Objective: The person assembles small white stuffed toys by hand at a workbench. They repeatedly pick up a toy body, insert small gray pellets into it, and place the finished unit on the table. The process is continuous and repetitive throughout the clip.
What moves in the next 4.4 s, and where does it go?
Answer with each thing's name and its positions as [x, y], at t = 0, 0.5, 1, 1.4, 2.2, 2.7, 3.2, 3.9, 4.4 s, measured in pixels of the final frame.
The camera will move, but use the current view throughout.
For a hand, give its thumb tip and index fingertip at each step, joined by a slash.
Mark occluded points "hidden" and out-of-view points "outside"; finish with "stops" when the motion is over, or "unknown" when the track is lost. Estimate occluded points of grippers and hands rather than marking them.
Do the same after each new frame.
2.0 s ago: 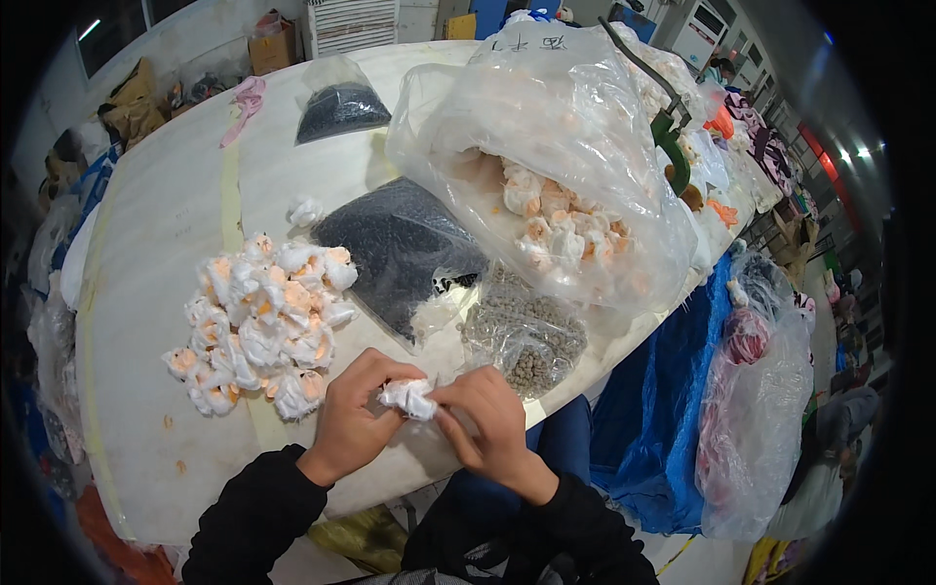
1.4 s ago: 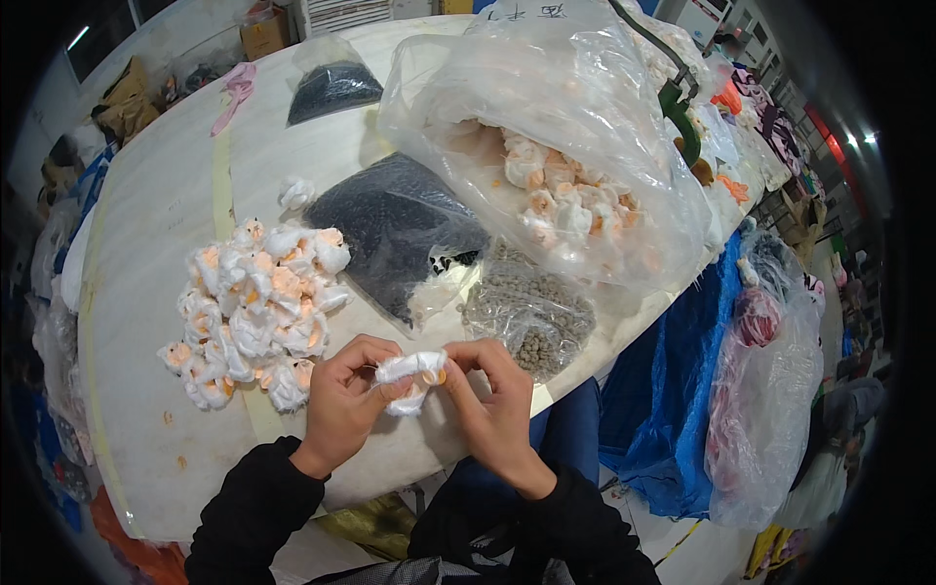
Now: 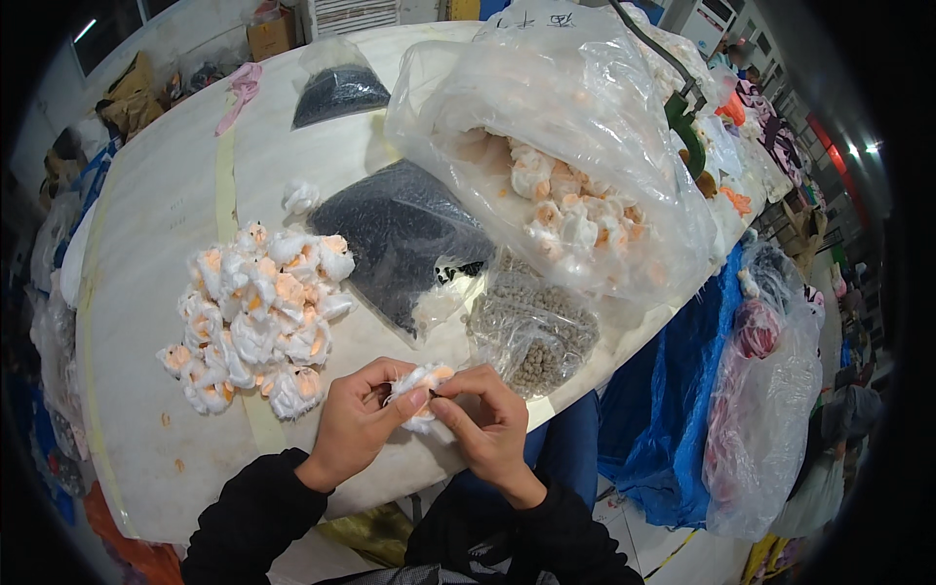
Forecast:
white and peach plush toy: [421, 393] [393, 387] [399, 385] [390, 380] [370, 364] [376, 361] stops
left hand: [421, 392]/[428, 380] [391, 383]/[393, 377] [404, 391]/[413, 377] [398, 384]/[403, 372] [383, 373]/[382, 356] [389, 374]/[373, 340] [381, 367]/[368, 332] [385, 373]/[369, 327] [387, 372]/[369, 328]
right hand: [433, 405]/[440, 390] [410, 384]/[426, 351] [404, 381]/[411, 362] [406, 387]/[411, 368] [387, 389]/[405, 391] [396, 389]/[406, 398] stops

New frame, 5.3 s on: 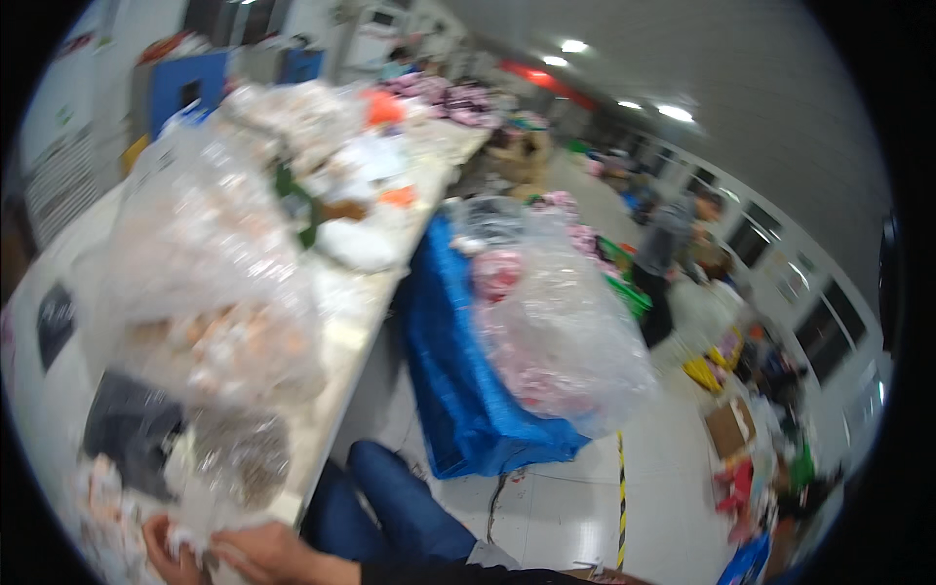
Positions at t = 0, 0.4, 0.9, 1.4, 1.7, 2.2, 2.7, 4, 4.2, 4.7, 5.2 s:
white and peach plush toy: [186, 541] [195, 545] [196, 541] [207, 540] [220, 549] [216, 536] [218, 538] [235, 541] [233, 540] [233, 543] [246, 537]
left hand: [183, 538]/[175, 520] [198, 551]/[186, 528] [194, 540]/[182, 530] [209, 542]/[204, 537] [211, 543]/[226, 545] [219, 543]/[226, 534] [223, 544]/[224, 533] [226, 562]/[225, 541] [231, 563]/[223, 539] [232, 560]/[213, 530] [240, 550]/[227, 529]
right hand: [225, 550]/[220, 539] [228, 524]/[234, 520] [178, 442]/[181, 438] [232, 558]/[218, 545] [236, 544]/[229, 528] [237, 549]/[231, 534] [242, 546]/[233, 536] [249, 547]/[223, 529] [245, 544]/[226, 530] [250, 539]/[219, 521] [244, 540]/[235, 520]

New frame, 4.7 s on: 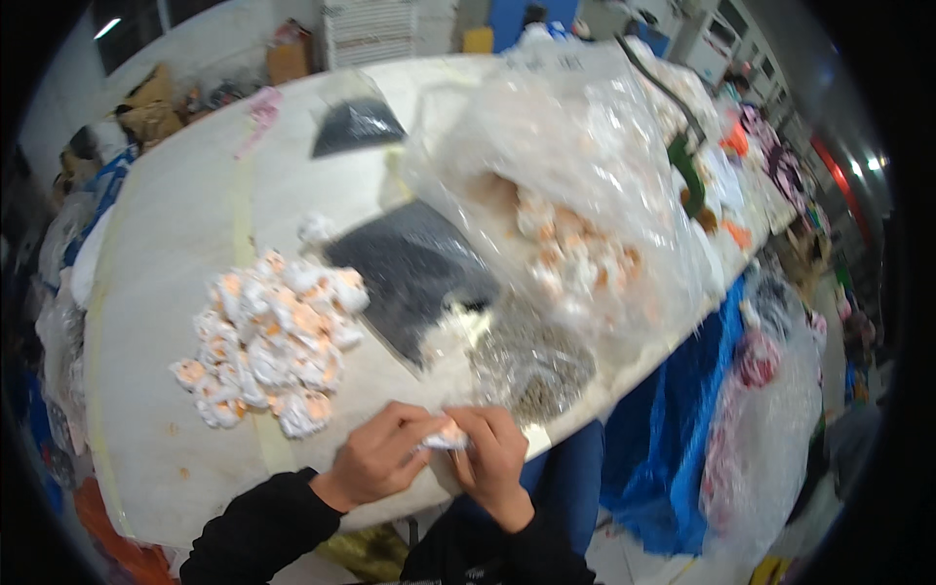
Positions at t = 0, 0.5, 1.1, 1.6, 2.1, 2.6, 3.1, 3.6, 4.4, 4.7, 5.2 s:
white and peach plush toy: [445, 436] [460, 438] [452, 445] [446, 453] [447, 455] [451, 458] [447, 457] [446, 459] [454, 463] [455, 461] [439, 441]
left hand: [422, 448]/[445, 417] [438, 443]/[454, 422] [425, 452]/[454, 441] [425, 457]/[457, 441] [429, 459]/[459, 446] [429, 464]/[458, 456] [427, 462]/[452, 452] [421, 461]/[448, 455] [427, 467]/[452, 461] [427, 466]/[452, 463] [424, 450]/[438, 427]
right hand: [457, 440]/[451, 408] [451, 437]/[463, 417] [459, 451]/[462, 419] [455, 454]/[461, 438] [456, 456]/[459, 430] [460, 457]/[463, 432] [457, 457]/[462, 436] [457, 456]/[464, 441] [452, 461]/[469, 439] [459, 456]/[473, 439] [450, 448]/[457, 427]

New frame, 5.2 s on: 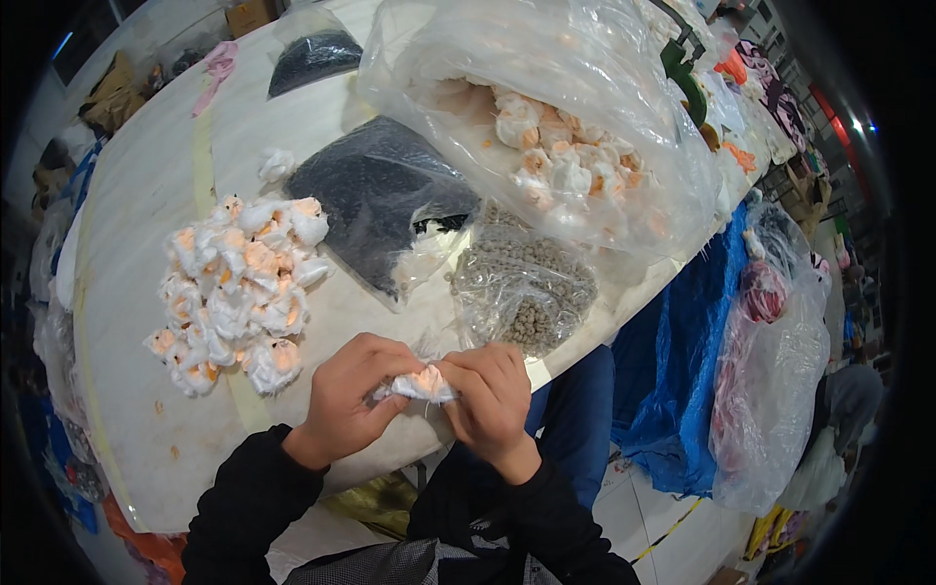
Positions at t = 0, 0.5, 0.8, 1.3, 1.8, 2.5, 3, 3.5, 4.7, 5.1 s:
white and peach plush toy: [421, 385] [412, 379] [392, 364] [392, 350] [390, 356] [399, 360] [390, 362] [369, 360] [384, 374] [403, 384]
left hand: [407, 395]/[417, 368] [406, 380]/[410, 371] [388, 353]/[393, 353] [392, 357]/[395, 346] [387, 353]/[398, 343] [399, 359]/[407, 349] [391, 368]/[392, 360] [371, 360]/[376, 356] [372, 382]/[373, 360] [403, 388]/[397, 364]
right hand: [437, 390]/[440, 366] [425, 396]/[436, 371] [419, 392]/[427, 384] [411, 370]/[419, 352] [410, 374]/[419, 361] [410, 383]/[420, 372] [403, 378]/[425, 351] [381, 374]/[388, 346] [393, 379]/[402, 356] [416, 393]/[421, 361]

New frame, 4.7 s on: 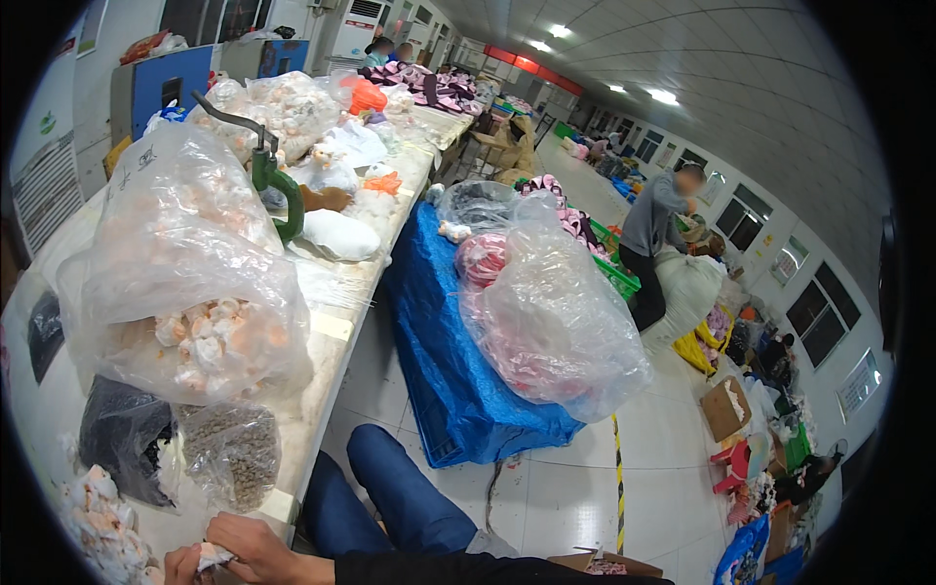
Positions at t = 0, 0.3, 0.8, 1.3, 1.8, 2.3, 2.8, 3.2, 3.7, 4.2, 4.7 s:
white and peach plush toy: [214, 556] [221, 555] [184, 529] [154, 503] [128, 504] stops
white and peach plush toy: hidden hidden hidden hidden hidden [171, 328] [181, 526] [180, 525] [180, 527] [192, 538] [188, 532]
left hand: [206, 564]/[199, 550] [213, 558]/[201, 545] [224, 538]/[203, 520] [216, 535]/[197, 517] [190, 536]/[142, 507] [191, 537]/[161, 507] [191, 543]/[170, 514] [182, 539]/[163, 517] [184, 539]/[165, 523] [183, 538]/[168, 522] [176, 533]/[169, 522]
right hand: [218, 556]/[210, 538] [236, 556]/[215, 534] [107, 501]/[79, 465] [167, 346]/[165, 319] [184, 363]/[170, 354] [190, 365]/[180, 342] [206, 517]/[184, 503] [182, 382]/[182, 374] [186, 357]/[177, 335] [179, 436]/[177, 428] [220, 551]/[194, 530]

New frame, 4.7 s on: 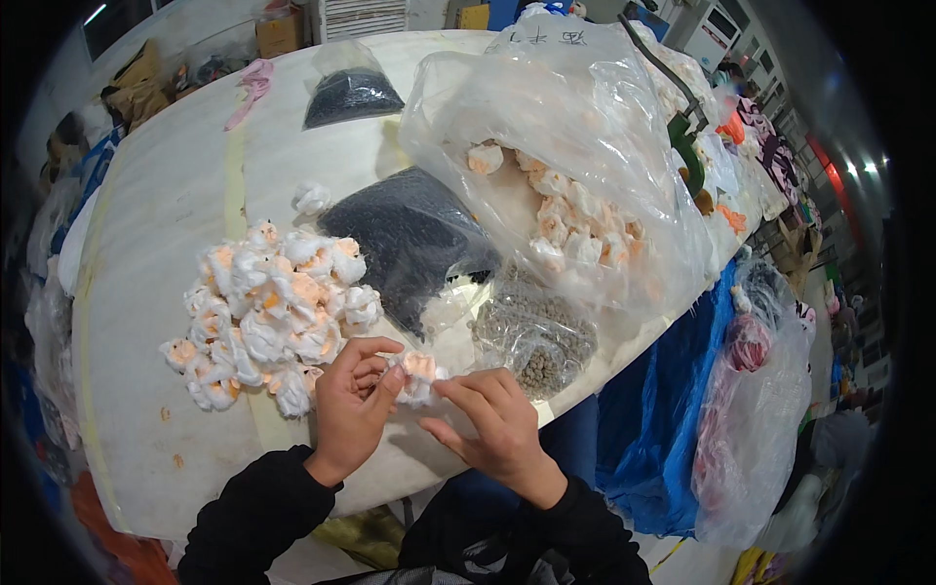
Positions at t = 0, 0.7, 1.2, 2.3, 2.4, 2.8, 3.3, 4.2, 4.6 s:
white and peach plush toy: [417, 376] [420, 389] [430, 396] [427, 383] [428, 383] [436, 386] [446, 397] [406, 387] [381, 371]
left hand: [399, 366]/[396, 350] [415, 396]/[420, 372] [427, 399]/[423, 387] [424, 388]/[421, 405] [425, 391]/[423, 403] [421, 409]/[427, 394] [418, 411]/[441, 380] [393, 389]/[394, 380] [377, 381]/[380, 364]
right hand: [431, 413]/[440, 383] [433, 410]/[443, 383] [451, 402]/[456, 387] [434, 409]/[442, 395] [435, 407]/[442, 395] [441, 403]/[446, 361] [444, 409]/[447, 371] [444, 332]/[453, 312] [429, 279]/[435, 268]

